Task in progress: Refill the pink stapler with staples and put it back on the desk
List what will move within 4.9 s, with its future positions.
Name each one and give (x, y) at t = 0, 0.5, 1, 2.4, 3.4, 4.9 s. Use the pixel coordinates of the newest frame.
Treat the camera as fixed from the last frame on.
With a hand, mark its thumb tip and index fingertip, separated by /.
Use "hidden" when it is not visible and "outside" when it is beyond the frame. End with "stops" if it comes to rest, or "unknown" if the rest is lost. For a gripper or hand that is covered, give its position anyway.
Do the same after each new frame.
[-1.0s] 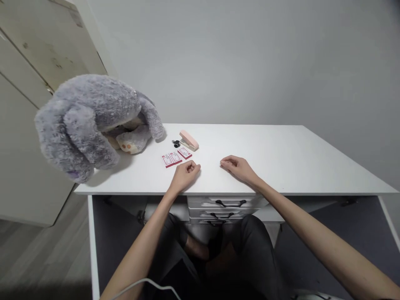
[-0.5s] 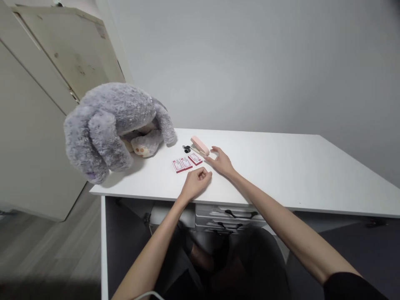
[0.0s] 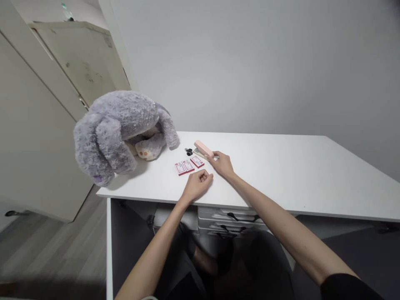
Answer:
pink stapler: (204, 151) (231, 164) (249, 172) (248, 174) (251, 174) (264, 180)
left hand: (213, 175)/(207, 182) (214, 175)/(207, 181) (228, 175)/(225, 169) (241, 180)/(230, 184) (248, 178)/(243, 175) (241, 168)/(235, 170)
right hand: (207, 156)/(209, 156) (239, 173)/(238, 169) (255, 177)/(255, 168) (244, 175)/(239, 170) (259, 163)/(251, 162) (284, 168)/(282, 167)

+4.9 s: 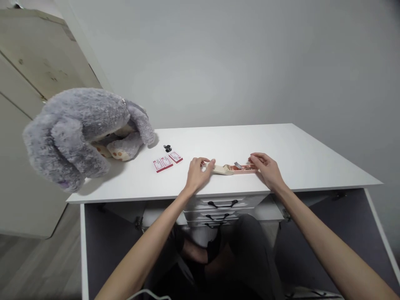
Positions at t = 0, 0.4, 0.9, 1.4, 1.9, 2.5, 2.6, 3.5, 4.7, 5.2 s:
red and white staple box: (176, 157) (180, 159) (185, 162) (188, 167) (193, 173) (192, 172) (191, 170) (189, 168) (186, 166) (187, 166)
left hand: (214, 161)/(210, 163) (188, 161)/(185, 154) (188, 167)/(190, 161) (190, 172)/(189, 162) (195, 184)/(190, 161) (186, 172)/(183, 167) (185, 169)/(183, 165) (183, 167)/(181, 162) stops
right hand: (251, 157)/(251, 156) (243, 172)/(239, 174) (213, 186)/(210, 190) (211, 186)/(208, 190) (195, 178)/(197, 184) (199, 175)/(197, 181) (199, 176)/(197, 174) (200, 175)/(202, 176) (203, 177)/(203, 180) (202, 178)/(204, 182)

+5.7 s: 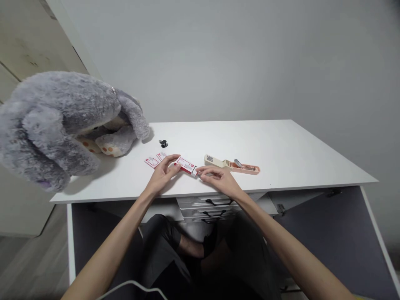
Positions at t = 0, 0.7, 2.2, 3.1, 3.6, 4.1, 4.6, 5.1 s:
pink stapler: (232, 166) (232, 166) (236, 166) (227, 166) (226, 167) (228, 165) (228, 164) (217, 163)
red and white staple box: (186, 166) (187, 166) (171, 153) stops
left hand: (180, 165)/(180, 158) (183, 167)/(182, 159) (213, 173)/(218, 162) (210, 175)/(215, 164) (210, 175)/(215, 164) (210, 175)/(215, 165) (209, 175)/(216, 166) (211, 171)/(207, 163)
right hand: (201, 178)/(201, 180) (201, 177)/(202, 178) (250, 157)/(246, 157) (235, 159)/(233, 160) (236, 161)/(233, 161) (240, 165)/(238, 154) (236, 158)/(238, 151) (215, 161)/(213, 156)

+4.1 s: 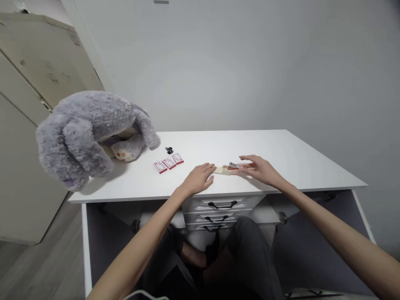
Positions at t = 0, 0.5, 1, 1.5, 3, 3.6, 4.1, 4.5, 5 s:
pink stapler: (229, 169) (229, 168) (220, 167) (214, 167) (224, 158) stops
red and white staple box: (177, 158) (177, 158) (177, 158) (177, 158) (177, 158) (188, 158) (216, 163) (221, 161) (227, 161)
red and white staple box: (169, 163) (169, 163) (169, 163) (169, 163) (173, 161) (183, 160) (210, 163) (215, 162) (214, 161)
red and white staple box: (161, 167) (161, 167) (161, 167) (161, 167) (166, 165) hidden hidden hidden (203, 165)
left hand: (213, 177)/(217, 169) (212, 178)/(218, 170) (213, 174)/(210, 167) (213, 173)/(212, 167) (174, 169)/(167, 158) (185, 172)/(187, 160) (208, 176)/(215, 167) (213, 175)/(220, 166) (211, 170)/(208, 154)
right hand: (240, 168)/(238, 159) (235, 161)/(237, 155) (218, 164)/(216, 160) (217, 168)/(212, 157) (242, 162)/(244, 153) stops

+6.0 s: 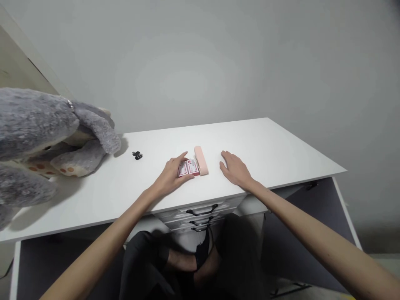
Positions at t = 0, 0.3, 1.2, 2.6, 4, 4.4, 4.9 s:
pink stapler: (201, 160) (201, 160) (201, 160) (201, 160) (201, 160) (201, 160) (211, 160)
red and white staple box: (196, 173) (196, 173) (196, 173) (196, 173) (196, 173) (196, 173) (204, 176)
red and white staple box: (192, 167) (193, 173) (193, 173) (193, 173) (193, 173) (193, 173) (204, 174)
red and white staple box: (183, 168) (181, 166) (193, 167) (193, 167) (193, 167) (193, 167) (204, 166)
black binder clips: (138, 155) (138, 155) (138, 155) (189, 155) (190, 160) (190, 160) (197, 158)
left hand: (193, 175)/(188, 152) (191, 172)/(183, 146) (178, 161)/(173, 145) (180, 167)/(188, 148) (135, 170)/(139, 161) stops
right hand: (221, 163)/(221, 154) (221, 163)/(221, 154) (221, 162)/(221, 154) (221, 163)/(219, 155) (148, 181)/(151, 168) (158, 172)/(165, 160) (173, 166)/(183, 155)

